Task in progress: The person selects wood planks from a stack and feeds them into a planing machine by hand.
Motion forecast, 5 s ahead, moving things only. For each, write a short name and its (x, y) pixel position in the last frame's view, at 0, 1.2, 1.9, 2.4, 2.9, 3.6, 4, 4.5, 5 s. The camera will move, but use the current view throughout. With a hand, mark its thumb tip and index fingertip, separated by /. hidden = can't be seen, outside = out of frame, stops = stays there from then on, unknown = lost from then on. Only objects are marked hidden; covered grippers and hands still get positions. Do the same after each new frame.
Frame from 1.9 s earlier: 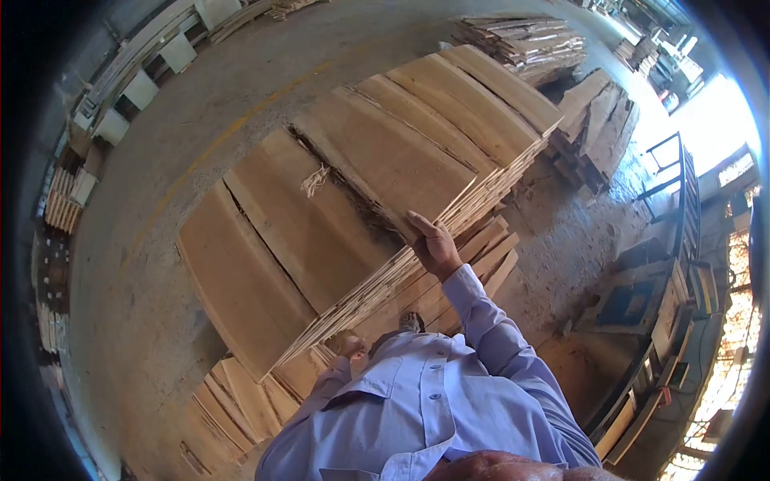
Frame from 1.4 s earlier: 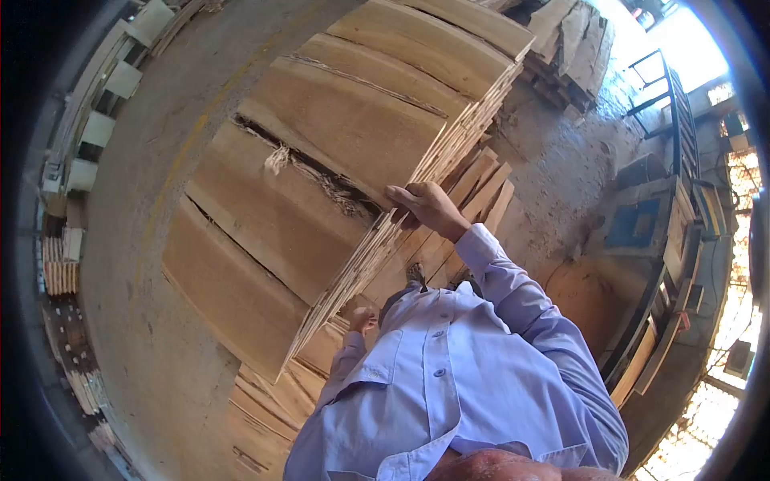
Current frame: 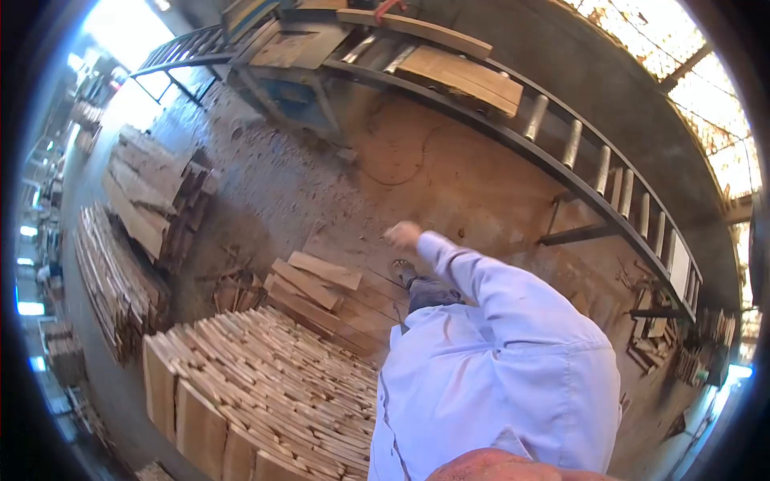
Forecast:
short cracked wood plank: (462, 78) (454, 90) (407, 100) (207, 311) (210, 462) (215, 463) (215, 459) (211, 449) (209, 445)
left hand: (368, 394)/(371, 395) (358, 358)/(360, 365) (372, 368)/(382, 373) (352, 379)/(360, 381) (379, 408)/(384, 408) (355, 405)/(361, 405) (351, 401)/(358, 400) (361, 404)/(366, 403) (274, 391)/(277, 387)
right hand: (389, 241)/(386, 239) (495, 128)/(489, 125) (426, 151)/(422, 149) (287, 271)/(282, 271) (218, 436)/(219, 436) (220, 449)/(241, 435) (228, 446)/(248, 436) (232, 442)/(249, 430) (379, 228)/(384, 229)

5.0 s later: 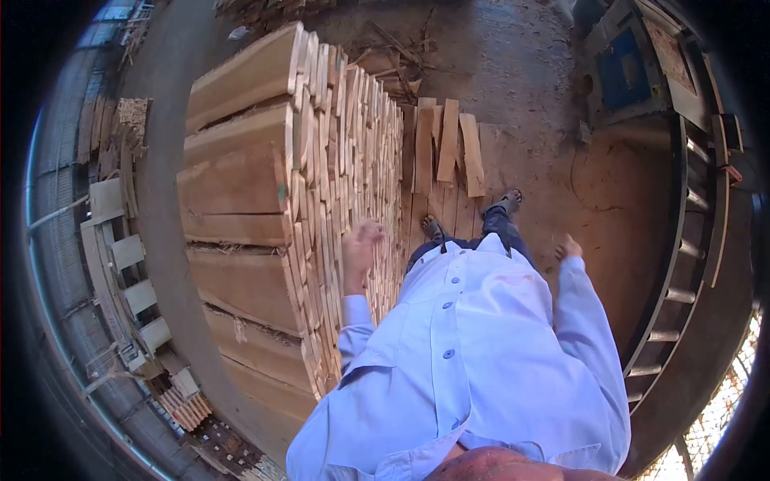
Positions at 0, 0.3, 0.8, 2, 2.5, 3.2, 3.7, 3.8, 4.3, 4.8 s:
left hand: (368, 227)/(372, 223) (309, 189)/(306, 190) (461, 203)/(453, 200) outside (462, 1)/(457, 6) outside outside outside outside outside
right hand: (562, 231)/(560, 234) (600, 275)/(594, 275) (569, 236)/(563, 238) (598, 37)/(587, 46) outside outside outside outside outside outside

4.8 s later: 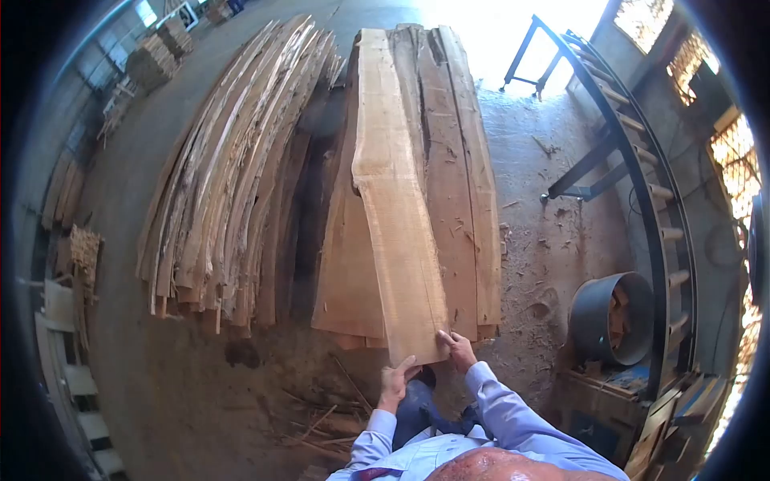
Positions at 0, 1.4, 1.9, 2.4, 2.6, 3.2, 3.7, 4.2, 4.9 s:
long rough-edged wood plank: (387, 180) (560, 281) (531, 239) (582, 305) (616, 349) (649, 418) (637, 406) stops
left hand: (413, 359)/(411, 353) (564, 437)/(551, 431) (493, 273)/(467, 272) (530, 275)/(527, 277) (570, 310)/(561, 309) (622, 416)/(617, 413) (621, 415)/(612, 415) (627, 407)/(616, 410) (623, 412)/(612, 415)
right hand: (440, 331)/(437, 334) (598, 411)/(588, 408) (599, 398)/(590, 403) (622, 404)/(612, 401) (643, 427)/(629, 430) (664, 461)/(658, 459) unknown

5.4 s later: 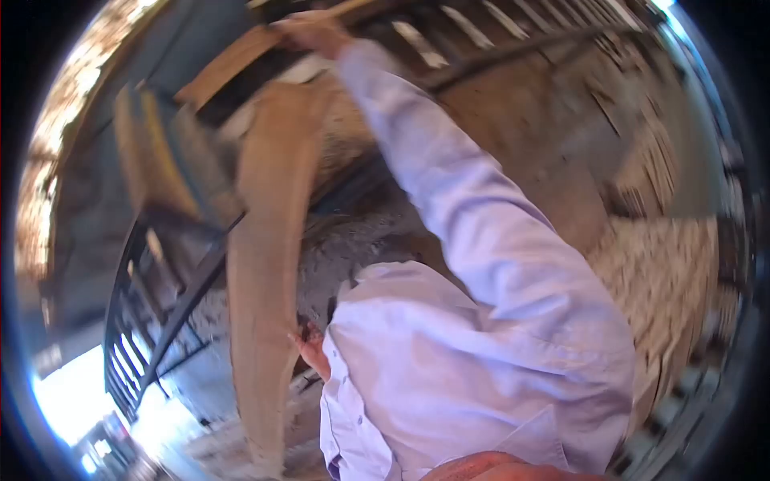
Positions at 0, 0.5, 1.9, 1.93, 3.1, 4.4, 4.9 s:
long rough-edged wood plank: (265, 271) (262, 345) (250, 393) (252, 392) (193, 303) (162, 280) (140, 275)
left hand: (292, 332)/(300, 323) (290, 340)/(298, 327) (258, 429)/(259, 422) (259, 428)/(260, 421) (174, 355)/(181, 354) (152, 302)/(147, 324) (139, 282)/(132, 302)
right hand: (280, 30)/(276, 32) (290, 265)/(290, 271) (266, 261)/(277, 244) (272, 259)/(283, 242) (310, 234)/(319, 205) (271, 175)/(282, 144) (256, 149)/(258, 138)

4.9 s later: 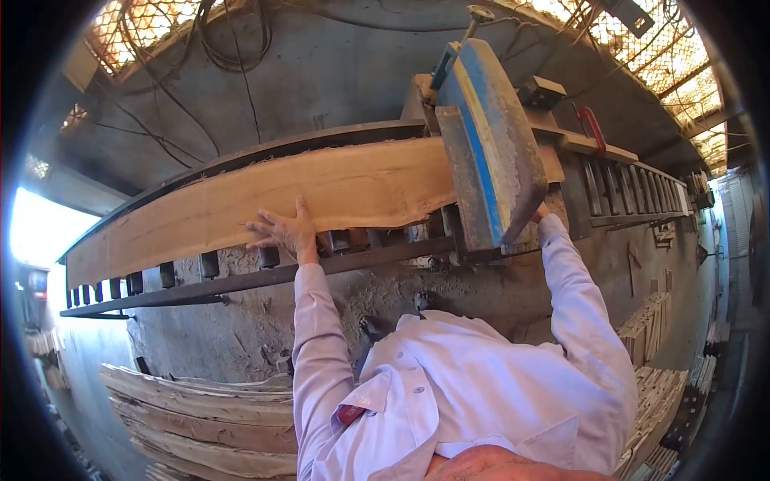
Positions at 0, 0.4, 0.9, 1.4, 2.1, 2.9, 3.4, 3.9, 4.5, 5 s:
long rough-edged wood plank: (301, 192) (319, 189) (350, 187) (345, 184) (418, 170) (397, 176) (391, 177) (381, 180) (338, 195) (401, 182)
left hand: (302, 199)/(259, 211) (299, 199)/(258, 211) (295, 218)/(270, 218) (344, 208)/(331, 222) (351, 213)/(349, 215) (367, 210)/(371, 223) (363, 211)/(366, 222) (367, 212)/(367, 219) (364, 217)/(370, 232) (365, 219)/(366, 222)
right hand: (516, 196)/(513, 187) (512, 207)/(514, 195) (557, 257)/(558, 251) (573, 194)/(579, 191) (567, 180)/(577, 177) (568, 179)/(576, 176) (568, 179)/(577, 177) (568, 178)/(577, 177) (571, 180)/(574, 181) (530, 193)/(524, 186)

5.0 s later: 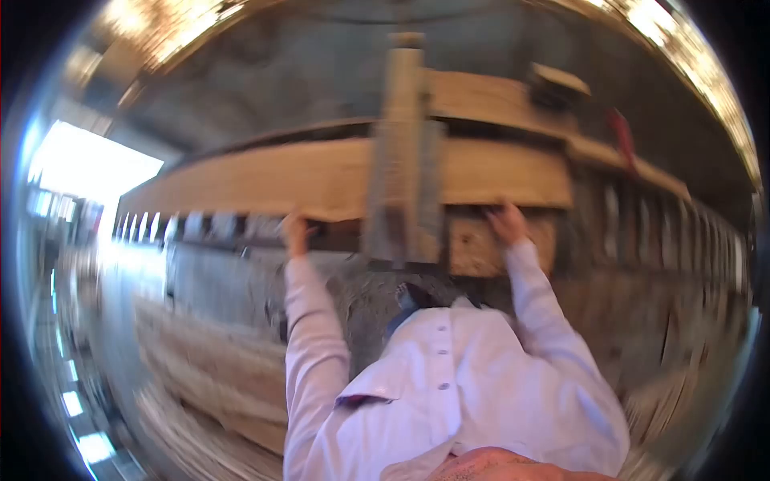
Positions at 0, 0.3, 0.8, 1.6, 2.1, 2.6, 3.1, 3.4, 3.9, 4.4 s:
long rough-edged wood plank: (325, 178) (328, 177) (267, 175) (254, 179) (286, 174) (283, 172) (316, 170) (317, 164) (320, 163) (341, 168)
short sawn wood piece: hidden (515, 196) (613, 230) (660, 236) stops
left hand: (297, 208)/(305, 210) (296, 201)/(302, 207) (295, 200)/(300, 209) (310, 203)/(314, 203) (301, 205)/(314, 204) (319, 199)/(325, 199) (341, 203)/(346, 202) (332, 201)/(337, 199) (332, 202)/(337, 205) (321, 203)/(319, 203)
right hand: (495, 207)/(491, 198) (512, 217)/(509, 211) (630, 249)/(626, 244) (576, 230)/(597, 230) (577, 232)/(597, 231) (573, 227)/(596, 226) (565, 217)/(593, 218) stops

